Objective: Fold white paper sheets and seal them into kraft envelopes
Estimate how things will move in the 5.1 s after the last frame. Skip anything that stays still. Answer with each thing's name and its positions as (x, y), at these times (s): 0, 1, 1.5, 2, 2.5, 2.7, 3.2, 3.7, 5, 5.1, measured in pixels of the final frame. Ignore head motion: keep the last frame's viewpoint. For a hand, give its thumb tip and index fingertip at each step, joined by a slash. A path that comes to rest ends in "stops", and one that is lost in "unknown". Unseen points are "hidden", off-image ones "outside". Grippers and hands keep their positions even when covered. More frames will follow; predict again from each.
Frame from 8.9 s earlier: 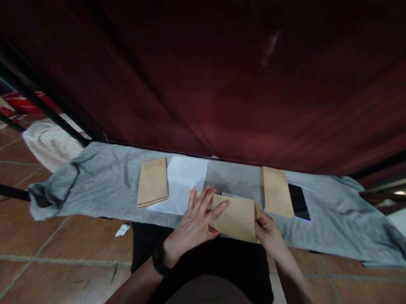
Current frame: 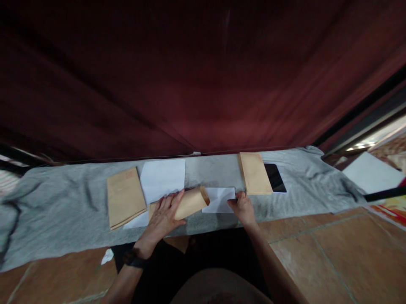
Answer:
kraft envelope: (181, 205) (181, 206) (181, 207) (185, 204) (194, 202) (196, 202) (200, 201) (215, 184) stops
folded white paper: (219, 200) (222, 196) (223, 198) (224, 192) (219, 192) (220, 193) hidden hidden hidden hidden
left hand: (181, 217)/(182, 191) (182, 218)/(182, 192) (184, 221)/(183, 193) (188, 216)/(188, 190) (195, 214)/(196, 189) (196, 214)/(198, 190) (199, 212)/(202, 189) (203, 195)/(195, 176) unknown
right hand: (231, 201)/(235, 197) (238, 194)/(235, 195) (235, 195)/(237, 200) (234, 188)/(233, 196) (220, 197)/(218, 205) (219, 198)/(217, 208) (224, 199)/(225, 199) (233, 194)/(231, 195) (229, 201)/(228, 200) (230, 201)/(229, 200)

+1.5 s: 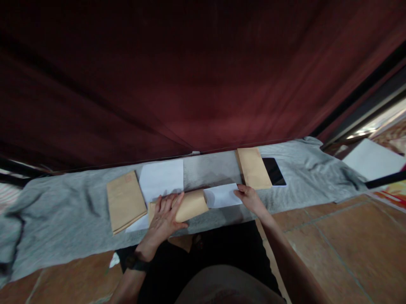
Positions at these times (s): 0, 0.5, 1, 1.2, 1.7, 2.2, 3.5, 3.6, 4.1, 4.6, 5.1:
kraft envelope: (181, 208) (185, 204) (193, 202) (195, 202) (199, 200) (214, 182) (213, 183) (214, 183) (210, 187) stops
left hand: (185, 220)/(182, 193) (189, 216)/(187, 190) (195, 213)/(194, 188) (197, 213)/(196, 189) (200, 211)/(201, 188) (202, 194)/(192, 176) unknown
right hand: (234, 192)/(237, 197) (232, 185)/(233, 192) (219, 195)/(218, 203) (218, 196)/(217, 206) (223, 197)/(224, 196) (232, 191)/(230, 192) (229, 198)/(228, 197) (229, 198)/(228, 197) (229, 203)/(223, 198) (227, 205)/(222, 198) (226, 206)/(221, 198)

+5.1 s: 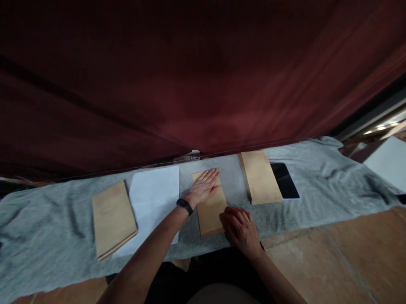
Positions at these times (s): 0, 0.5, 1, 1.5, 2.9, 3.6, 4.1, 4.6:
left hand: (219, 187)/(220, 174) (221, 203)/(224, 189) (222, 219)/(229, 206) (223, 241)/(228, 222) (220, 253)/(228, 230) (220, 252)/(223, 235) (220, 254)/(227, 233) (221, 254)/(227, 232)
right hand: (228, 225)/(223, 216) (230, 225)/(224, 216) (235, 222)/(226, 214) (235, 220)/(227, 215) (201, 201)/(193, 191) (212, 234)/(201, 220) (224, 209)/(215, 198) (228, 227)/(219, 212)

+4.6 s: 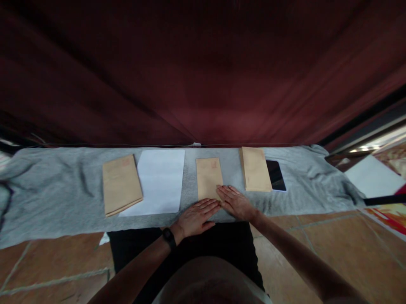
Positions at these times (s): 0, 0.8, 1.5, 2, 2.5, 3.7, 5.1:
left hand: (214, 225)/(222, 209) (211, 181)/(211, 169) (217, 185)/(221, 176) (219, 192)/(224, 182) (217, 216)/(220, 197) (213, 218)/(217, 206) (211, 217)/(217, 207)
right hand: (222, 205)/(217, 191) (223, 217)/(217, 200) (223, 218)/(217, 200) (224, 217)/(217, 200) (225, 216)/(217, 201) (224, 208)/(216, 198) (208, 187)/(200, 180)

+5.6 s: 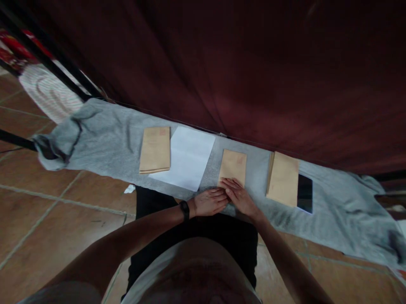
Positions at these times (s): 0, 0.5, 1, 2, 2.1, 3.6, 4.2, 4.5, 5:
left hand: (225, 207)/(229, 203) (225, 207)/(232, 201) (225, 206)/(232, 201) (225, 206)/(232, 200) (225, 206)/(232, 200) (226, 196)/(229, 183) (223, 204)/(228, 194) (224, 201)/(229, 193) (238, 184)/(242, 175)
right hand: (226, 191)/(218, 183) (231, 183)/(224, 174) (226, 165)/(226, 154) (223, 186)/(219, 173) (223, 188)/(219, 175) (239, 196)/(236, 184) (235, 210)/(233, 195) stops

